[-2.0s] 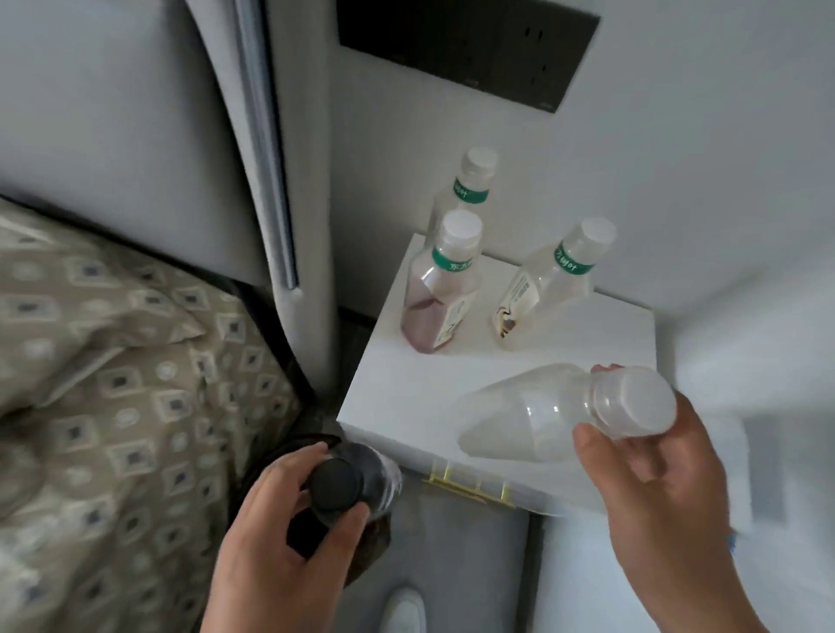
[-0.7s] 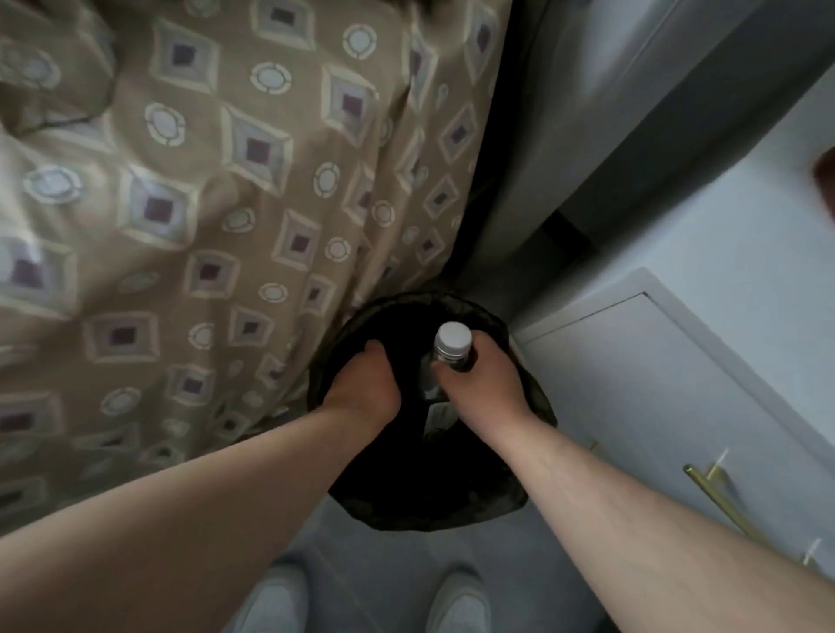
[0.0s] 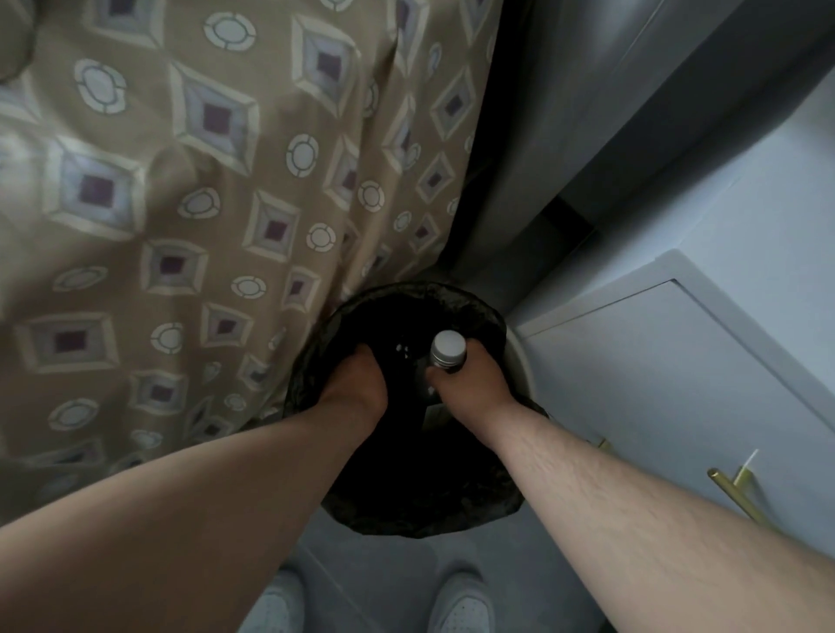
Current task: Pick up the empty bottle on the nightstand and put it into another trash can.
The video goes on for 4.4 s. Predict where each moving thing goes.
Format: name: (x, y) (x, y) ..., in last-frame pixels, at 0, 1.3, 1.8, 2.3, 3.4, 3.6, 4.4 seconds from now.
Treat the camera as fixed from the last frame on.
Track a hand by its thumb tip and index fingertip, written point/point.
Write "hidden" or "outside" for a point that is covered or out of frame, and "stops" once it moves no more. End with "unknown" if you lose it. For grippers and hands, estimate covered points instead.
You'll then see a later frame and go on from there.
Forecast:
green-collared bottle with red tea residue: hidden outside hidden (414, 3) (385, 353) stops
empty green-collared tea bottle: outside outside outside hidden (455, 380) (453, 375) (486, 374)

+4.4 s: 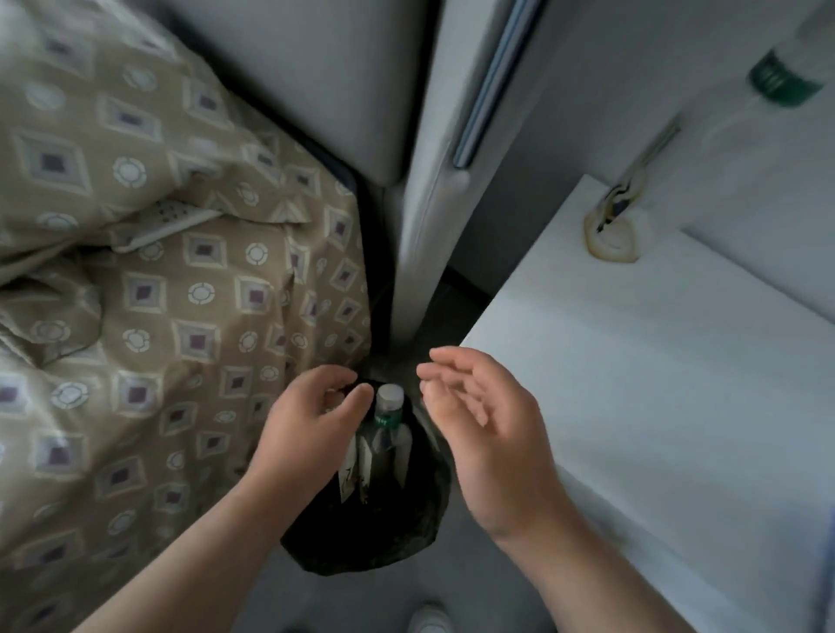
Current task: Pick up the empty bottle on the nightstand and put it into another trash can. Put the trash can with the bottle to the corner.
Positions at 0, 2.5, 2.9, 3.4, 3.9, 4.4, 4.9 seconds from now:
green-collared bottle with red tea residue: (342, 463) (342, 463) (342, 463) (342, 463) (304, 439) (232, 476) hidden
empty green-collared tea bottle: (385, 450) (385, 450) (385, 450) (385, 450) (381, 446) (380, 483) hidden
green-collared bottle with yellow tea residue: (698, 154) (362, 460) (350, 470) (354, 464) (348, 464) (321, 511) hidden
trash can with black liner: (368, 493) (368, 493) (368, 493) (368, 493) (358, 485) (345, 527) hidden
left hand: (367, 380)/(361, 370) (327, 593)/(331, 538) (299, 557)/(290, 499) (275, 528)/(288, 508) (233, 463)/(268, 453) (162, 539)/(173, 492) unknown
right hand: (428, 388)/(422, 354) (364, 451)/(385, 411) (336, 448)/(358, 425) (413, 439)/(412, 453) (419, 443)/(412, 448) (450, 470)/(467, 517) unknown

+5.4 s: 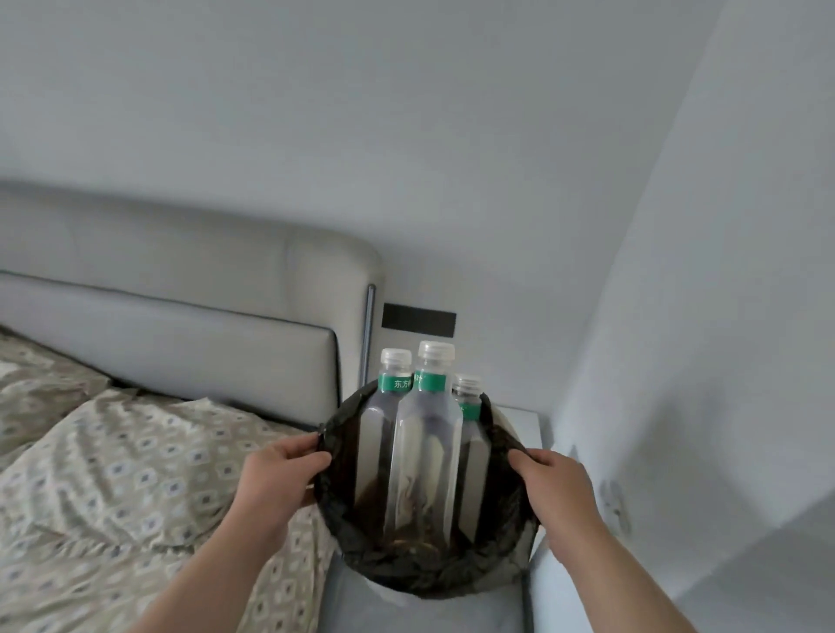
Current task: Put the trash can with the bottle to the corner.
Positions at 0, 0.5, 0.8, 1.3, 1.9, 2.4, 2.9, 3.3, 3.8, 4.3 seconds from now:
green-collared bottle with red tea residue: (380, 437) (542, 615) outside hidden hidden hidden hidden hidden hidden hidden
empty green-collared tea bottle: (470, 457) outside outside hidden hidden hidden hidden hidden hidden hidden
green-collared bottle with yellow tea residue: (424, 454) outside outside hidden hidden hidden hidden hidden hidden hidden
trash can with black liner: (424, 502) outside outside hidden hidden hidden hidden hidden hidden hidden
left hand: (328, 462)/(339, 442) (464, 608)/(481, 586) outside unknown
right hand: (512, 453)/(501, 460) outside outside unknown

